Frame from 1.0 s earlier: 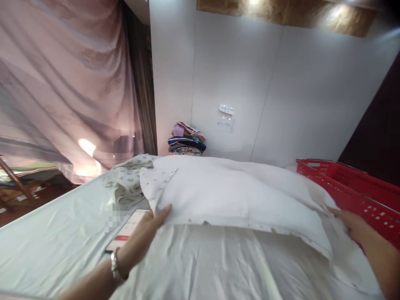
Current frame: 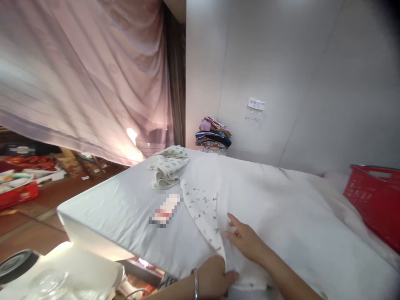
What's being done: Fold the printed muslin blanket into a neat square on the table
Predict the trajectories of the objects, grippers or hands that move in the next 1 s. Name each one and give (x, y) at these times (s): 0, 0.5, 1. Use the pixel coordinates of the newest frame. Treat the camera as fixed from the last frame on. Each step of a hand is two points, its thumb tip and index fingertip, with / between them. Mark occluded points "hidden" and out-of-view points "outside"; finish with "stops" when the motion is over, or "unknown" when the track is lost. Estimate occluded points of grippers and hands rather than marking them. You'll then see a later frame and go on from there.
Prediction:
white printed muslin blanket: (281, 227) (267, 219) (267, 217)
left hand: (237, 273)/(229, 293) (202, 221)/(199, 232) (201, 235)/(199, 227)
right hand: (227, 234)/(227, 215) (212, 236)/(209, 225) (194, 277)/(180, 259)

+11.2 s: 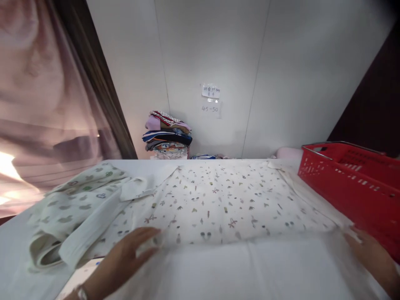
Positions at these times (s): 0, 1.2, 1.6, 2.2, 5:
white printed muslin blanket: (225, 204) (253, 271) (224, 266) (224, 266) (200, 238)
smartphone: (83, 273) (83, 273) (83, 273) outside hidden
left hand: (154, 247)/(158, 230) outside outside outside (76, 251)/(58, 229)

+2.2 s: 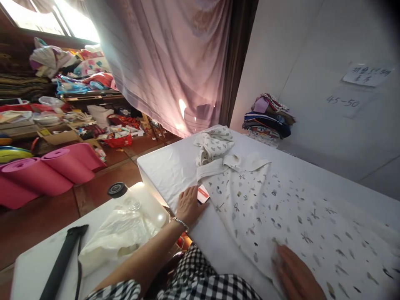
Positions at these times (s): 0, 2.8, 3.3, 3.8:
smartphone: (202, 195) (173, 170) stops
small cream cloth with green pattern: (214, 142) (214, 142) (215, 130) (216, 134)
left hand: (205, 203)/(201, 187) (212, 163)/(209, 149) (204, 130)/(203, 124) (206, 140)/(207, 136)
right hand: (278, 272)/(273, 249) (279, 227)/(280, 222) unknown

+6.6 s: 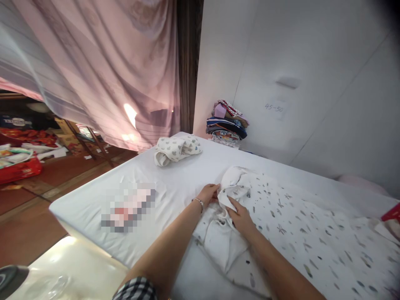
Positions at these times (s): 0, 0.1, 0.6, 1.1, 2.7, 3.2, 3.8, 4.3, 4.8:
white printed muslin blanket: (291, 233) (291, 233) (295, 237) (295, 239) hidden (263, 218) (260, 217) (267, 224) (273, 233)
left hand: (221, 183)/(220, 188) (221, 183)/(219, 189) (212, 177)/(206, 169) (227, 184)/(225, 182) unknown
right hand: (228, 208)/(226, 197) (230, 207)/(229, 196) (237, 202)/(234, 194) (229, 193)/(227, 192) (233, 211)/(227, 201) (250, 180)/(247, 171) (264, 178)/(262, 174) (267, 188)/(265, 181) (270, 190)/(273, 188)

